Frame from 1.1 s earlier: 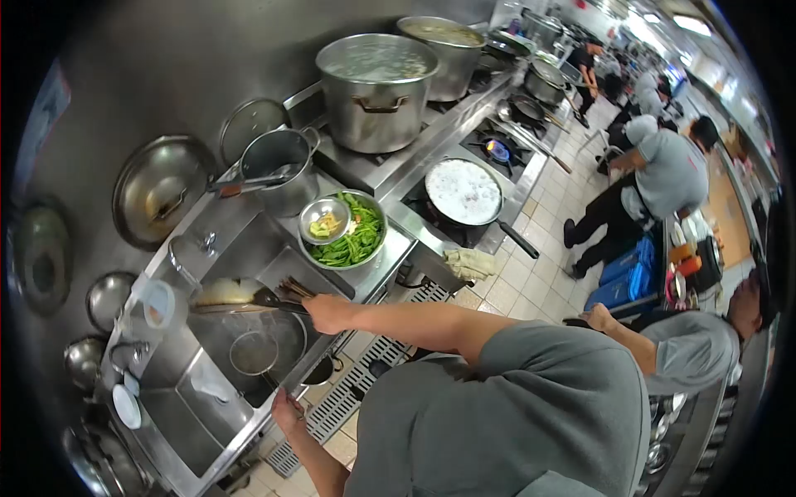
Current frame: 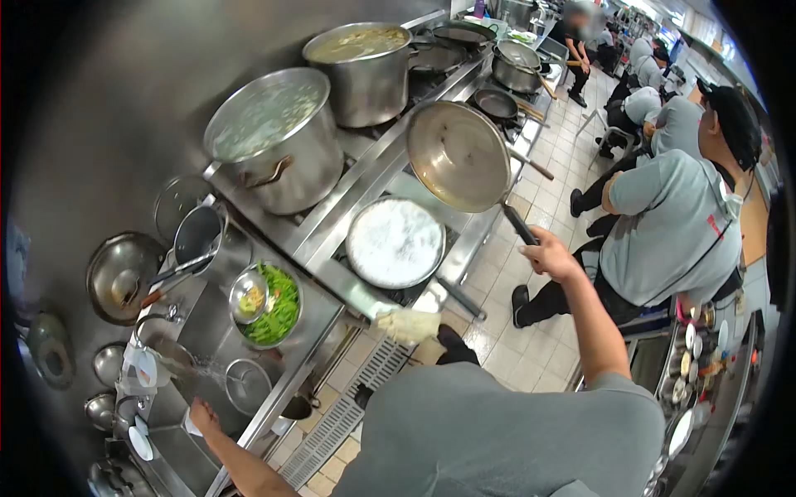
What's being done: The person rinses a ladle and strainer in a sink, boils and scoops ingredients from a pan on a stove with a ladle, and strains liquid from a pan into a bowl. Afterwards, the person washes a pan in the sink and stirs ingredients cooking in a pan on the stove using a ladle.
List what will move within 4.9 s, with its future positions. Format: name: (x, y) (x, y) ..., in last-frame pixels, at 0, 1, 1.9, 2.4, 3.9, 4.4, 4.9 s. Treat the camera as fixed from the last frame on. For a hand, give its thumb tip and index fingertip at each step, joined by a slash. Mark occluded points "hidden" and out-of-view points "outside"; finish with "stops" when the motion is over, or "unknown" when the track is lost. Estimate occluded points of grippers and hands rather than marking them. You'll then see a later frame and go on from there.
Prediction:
long steel ladle with wooden grip: (515, 153) (498, 148) (258, 378) (213, 387) (481, 249) (473, 243) (472, 255)
long-handled wire mesh strainer: (167, 347) (194, 397) (181, 376) (223, 404) (384, 252) (415, 253) (423, 243)
left hand: (201, 397)/(205, 401) (232, 429)/(236, 433) (197, 403)/(195, 399) (241, 438)/(236, 431) (402, 316)/(399, 312) (408, 310)/(409, 309) (430, 297)/(431, 292)
right hand: (522, 247)/(520, 239) (526, 176)/(528, 174) (319, 404)/(310, 395) (241, 397)/(234, 387) (513, 271)/(515, 274) (519, 263)/(514, 257) (506, 276)/(501, 269)

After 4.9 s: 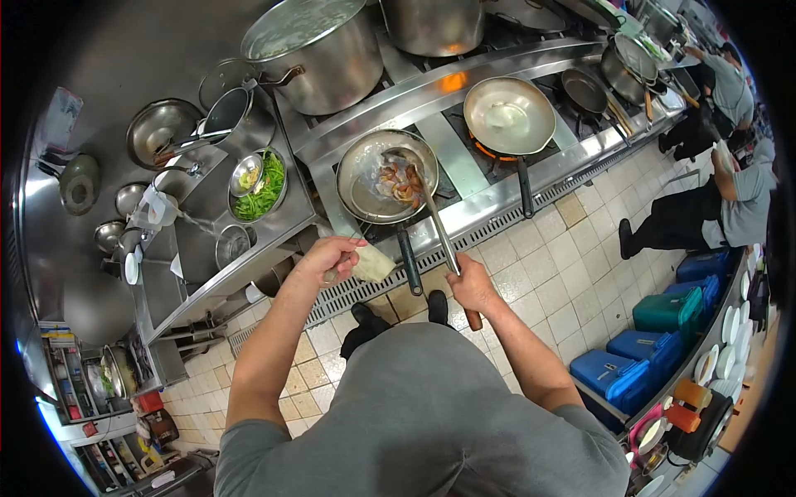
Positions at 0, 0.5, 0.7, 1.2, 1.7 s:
long steel ladle with wooden grip: (439, 227) (442, 206) (445, 202) (424, 214) (442, 226)
left hand: (354, 244)/(366, 241) (376, 240)/(382, 236) (374, 242)/(381, 236) (349, 243)/(357, 236) (331, 241)/(339, 237)
right hand: (453, 268)/(456, 258) (473, 257)/(475, 236) (465, 245)/(466, 229) (458, 265)/(457, 243) (449, 274)/(449, 263)

